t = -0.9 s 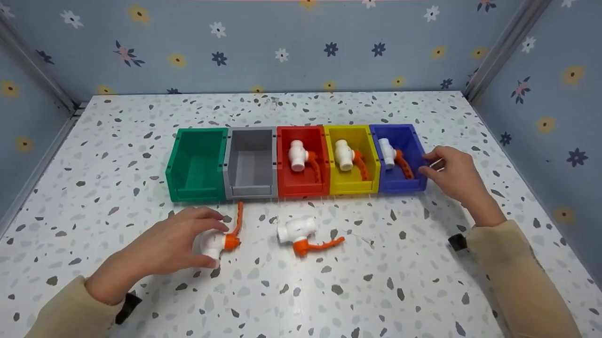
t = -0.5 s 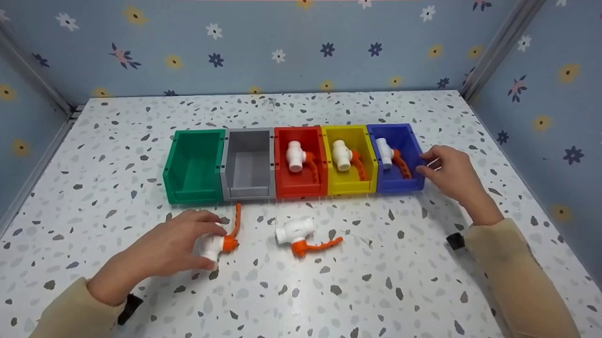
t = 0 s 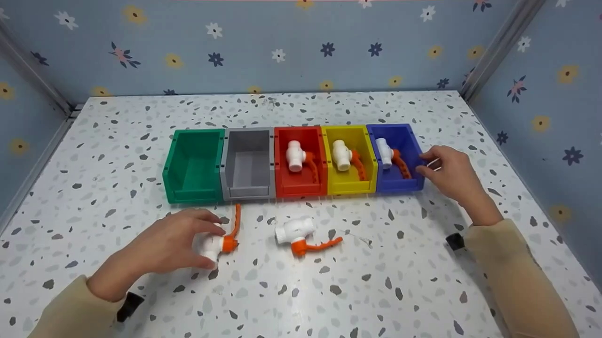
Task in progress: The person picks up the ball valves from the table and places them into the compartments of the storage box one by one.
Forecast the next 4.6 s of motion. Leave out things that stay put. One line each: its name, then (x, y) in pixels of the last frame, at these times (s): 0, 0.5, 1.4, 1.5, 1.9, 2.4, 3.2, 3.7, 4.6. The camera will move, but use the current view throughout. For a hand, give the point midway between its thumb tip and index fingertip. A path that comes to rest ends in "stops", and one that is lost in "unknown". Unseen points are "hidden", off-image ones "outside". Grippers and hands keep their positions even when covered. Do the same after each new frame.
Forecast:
white ball valve with orange handle: (217, 245) (208, 238) (189, 201) (188, 198) (192, 180) (195, 175) (199, 174) stops
left hand: (215, 247) (205, 239) (186, 203) (186, 199) (189, 181) (193, 174) (198, 172) (200, 173) (206, 160)

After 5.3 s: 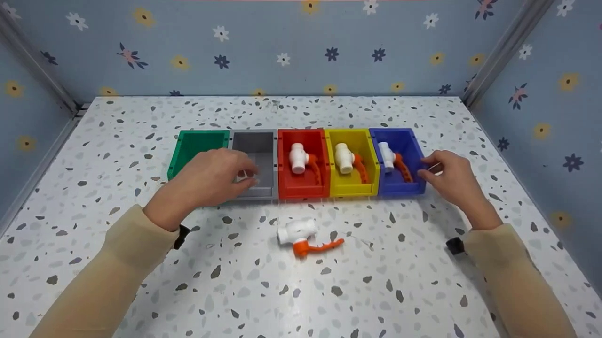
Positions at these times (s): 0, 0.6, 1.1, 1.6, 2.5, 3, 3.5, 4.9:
white ball valve with orange handle: (299, 237) (299, 237) (299, 237) (299, 237) (290, 230) (270, 194) (253, 165) (259, 175)
left hand: (251, 178) (294, 232) (298, 237) (297, 242) (287, 232) (270, 193) (251, 161) (255, 169)

